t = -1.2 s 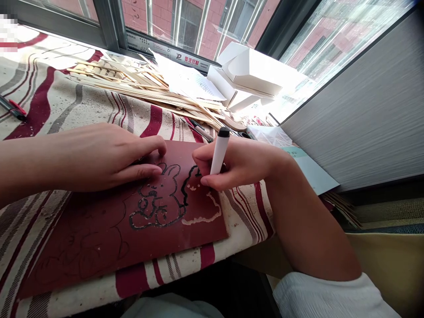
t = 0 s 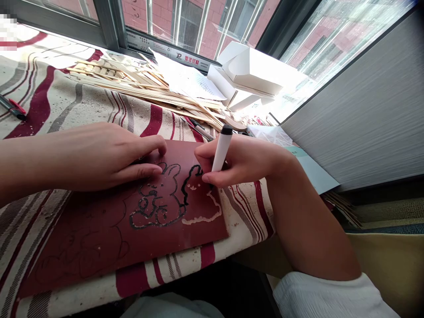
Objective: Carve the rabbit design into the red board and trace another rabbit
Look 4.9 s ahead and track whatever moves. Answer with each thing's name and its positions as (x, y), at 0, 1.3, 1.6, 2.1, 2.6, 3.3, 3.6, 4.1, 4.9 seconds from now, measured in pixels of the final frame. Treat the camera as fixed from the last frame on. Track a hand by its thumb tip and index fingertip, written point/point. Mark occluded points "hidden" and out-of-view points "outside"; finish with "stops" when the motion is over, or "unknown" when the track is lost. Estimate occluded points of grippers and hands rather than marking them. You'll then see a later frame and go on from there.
right hand: (205, 174)/(223, 169) (205, 177)/(223, 172) (204, 179)/(222, 175) (204, 179)/(223, 174) (200, 184)/(220, 179) (200, 183)/(220, 179) (200, 183)/(220, 179) (202, 183)/(222, 179) (203, 186)/(223, 177)

